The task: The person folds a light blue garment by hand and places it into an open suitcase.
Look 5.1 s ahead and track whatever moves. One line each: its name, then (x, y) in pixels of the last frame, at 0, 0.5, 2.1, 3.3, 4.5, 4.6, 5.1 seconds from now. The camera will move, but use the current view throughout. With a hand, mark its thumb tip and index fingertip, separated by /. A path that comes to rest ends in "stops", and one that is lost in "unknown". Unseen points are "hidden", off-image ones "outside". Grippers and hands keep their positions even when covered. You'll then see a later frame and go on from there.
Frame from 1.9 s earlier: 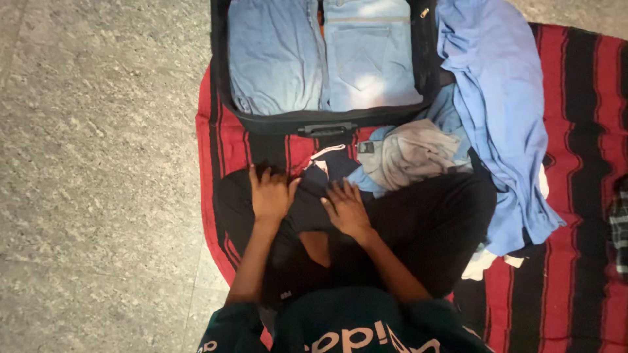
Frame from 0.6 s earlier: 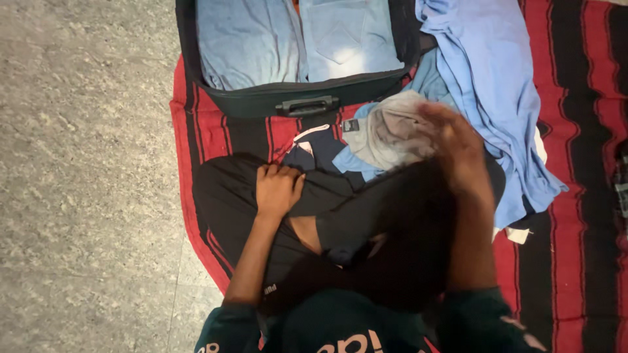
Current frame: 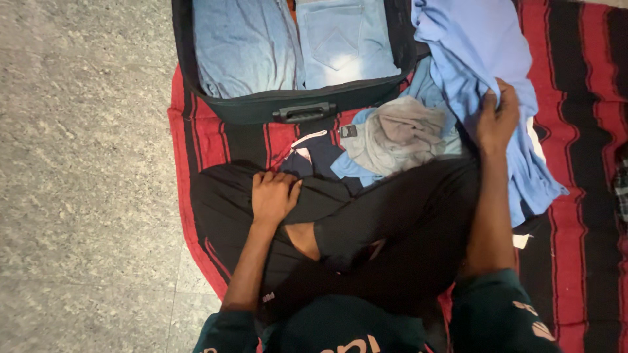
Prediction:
light blue drawstring pants: (488, 74) (382, 148) (300, 232) (347, 92) (324, 93) (322, 96) (323, 111)
left hand: (300, 182)/(293, 180) (294, 187)/(291, 180) (212, 217)/(219, 202) unknown
right hand: (491, 91)/(491, 82) (321, 210)/(314, 204) (369, 230)/(381, 210) (417, 52)/(428, 9) (350, 209)/(329, 209) (346, 224)/(334, 225) outside/(363, 334)

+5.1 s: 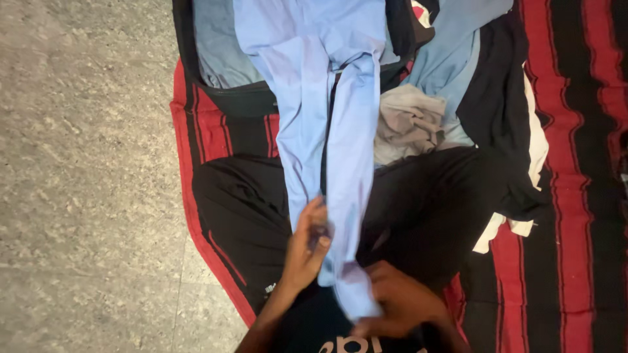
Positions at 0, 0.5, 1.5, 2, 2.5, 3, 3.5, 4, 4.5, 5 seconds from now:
light blue drawstring pants: (314, 98) (313, 102) (323, 111) (325, 130) (321, 224) (333, 219) (355, 270) (319, 160) (310, 75) (316, 87)
left hand: (330, 237)/(316, 202) (335, 219)/(352, 207) (310, 213)/(298, 190) (347, 284)/(353, 280) (298, 180)/(314, 176) (359, 243)/(348, 211) (317, 237)/(315, 201) (204, 98)/(203, 103) (297, 157)/(267, 130) (311, 194)/(308, 188)
right hand: (353, 346)/(358, 323) (391, 219)/(383, 206) (402, 255)/(395, 260) (341, 226)/(338, 198) (359, 330)/(327, 303) (352, 248)/(354, 197) (385, 258)/(366, 225) (461, 131)/(430, 106) (345, 166)/(363, 131) (352, 212)/(343, 188)

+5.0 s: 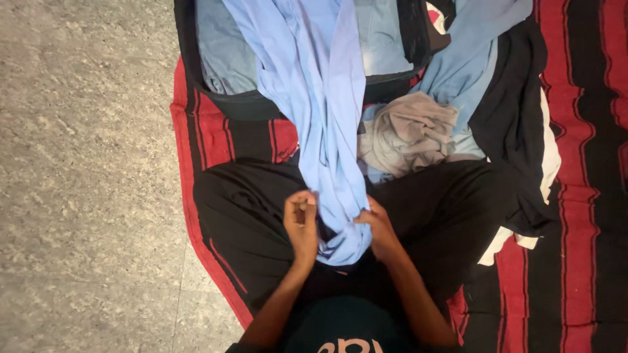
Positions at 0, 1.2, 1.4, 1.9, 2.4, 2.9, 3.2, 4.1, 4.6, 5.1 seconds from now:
light blue drawstring pants: (322, 93) (311, 149) (319, 162) (366, 270) (345, 263) (329, 102) (366, 57) (355, 77) (360, 79) (352, 87)
left hand: (315, 201)/(312, 194) (316, 210)/(322, 205) (343, 246)/(345, 230) (341, 249)/(332, 235) (332, 251)/(332, 236) (278, 62)/(260, 61) (283, 112)/(259, 82) (312, 215)/(319, 204) (302, 223)/(309, 199) (340, 213)/(341, 205)
right hand: (356, 220)/(347, 195) (347, 287)/(333, 272) (367, 239)/(356, 199) (366, 217)/(356, 189) (385, 268)/(367, 228) (441, 50)/(431, 36) (377, 116)/(380, 94) (349, 208)/(346, 197) (359, 205)/(357, 205) (361, 212)/(357, 200)

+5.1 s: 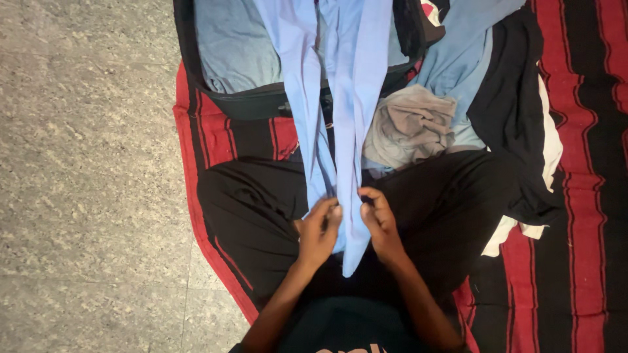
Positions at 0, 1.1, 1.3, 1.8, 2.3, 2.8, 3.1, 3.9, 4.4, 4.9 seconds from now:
light blue drawstring pants: (351, 83) (343, 85) (341, 88) (345, 101) (354, 106) (368, 116) (365, 115) (361, 112) (361, 113) (368, 115)
left hand: (342, 209)/(343, 202) (327, 202)/(337, 192) (315, 199)/(326, 187) (315, 209)/(315, 199) (339, 241)/(314, 209) (330, 244)/(318, 223) (328, 242)/(319, 229) (309, 210)/(304, 203) (329, 229)/(328, 211) (315, 217)/(312, 200)
right hand: (363, 208)/(359, 197) (354, 211)/(345, 212) (361, 210)/(357, 208) (397, 226)/(400, 201) (408, 239)/(412, 214) (470, 268)/(464, 255) (424, 242)/(422, 233) (341, 238)/(333, 228) (359, 232)/(350, 222) (360, 237)/(346, 233)

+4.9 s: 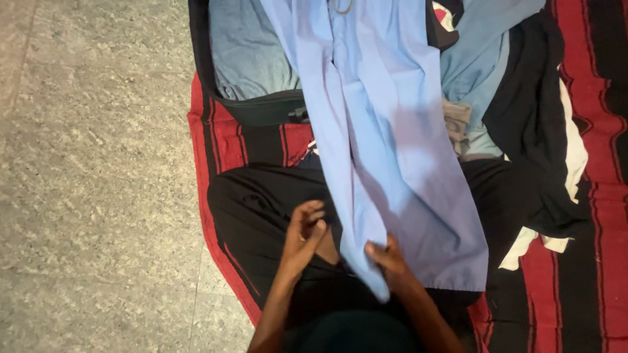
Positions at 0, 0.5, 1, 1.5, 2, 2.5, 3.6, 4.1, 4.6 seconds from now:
light blue drawstring pants: (378, 123) (371, 121) (373, 115) (376, 116) (376, 119) (374, 134) (377, 102) (367, 112) (392, 118)
left hand: (323, 223)/(321, 207) (297, 217)/(294, 205) (330, 249)/(318, 235) (365, 277)/(353, 228) (331, 199)/(315, 180) (306, 120)/(286, 101) outside outside outside
right hand: (368, 245)/(354, 240) (363, 258)/(349, 255) (354, 249)/(348, 221) (358, 248)/(349, 237) (354, 286)/(342, 281) (392, 326)/(382, 316) (446, 290)/(446, 278) (445, 286)/(441, 273) (474, 253)/(472, 240)

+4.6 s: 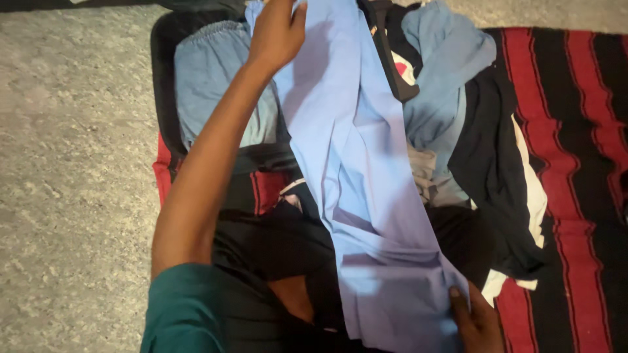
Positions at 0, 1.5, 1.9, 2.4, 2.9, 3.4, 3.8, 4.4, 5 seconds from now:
light blue drawstring pants: (358, 167) (317, 188) (316, 188) (314, 193) (316, 193) (314, 190) (316, 193) (315, 201) (312, 199)
left hand: (303, 18)/(298, 8) (294, 315)/(276, 295) (335, 336)/(329, 308) (344, 313)/(330, 276) (318, 280)/(325, 261) (316, 269)/(322, 263) (304, 274)/(302, 254) (329, 305)/(327, 287) (342, 318)/(336, 281)
right hand: (451, 294)/(448, 280) outside/(359, 324) (343, 309)/(342, 280) (348, 312)/(364, 250) (351, 289)/(365, 247) (329, 280)/(350, 269) (352, 280)/(350, 276) (353, 313)/(353, 306) (355, 320)/(337, 307)

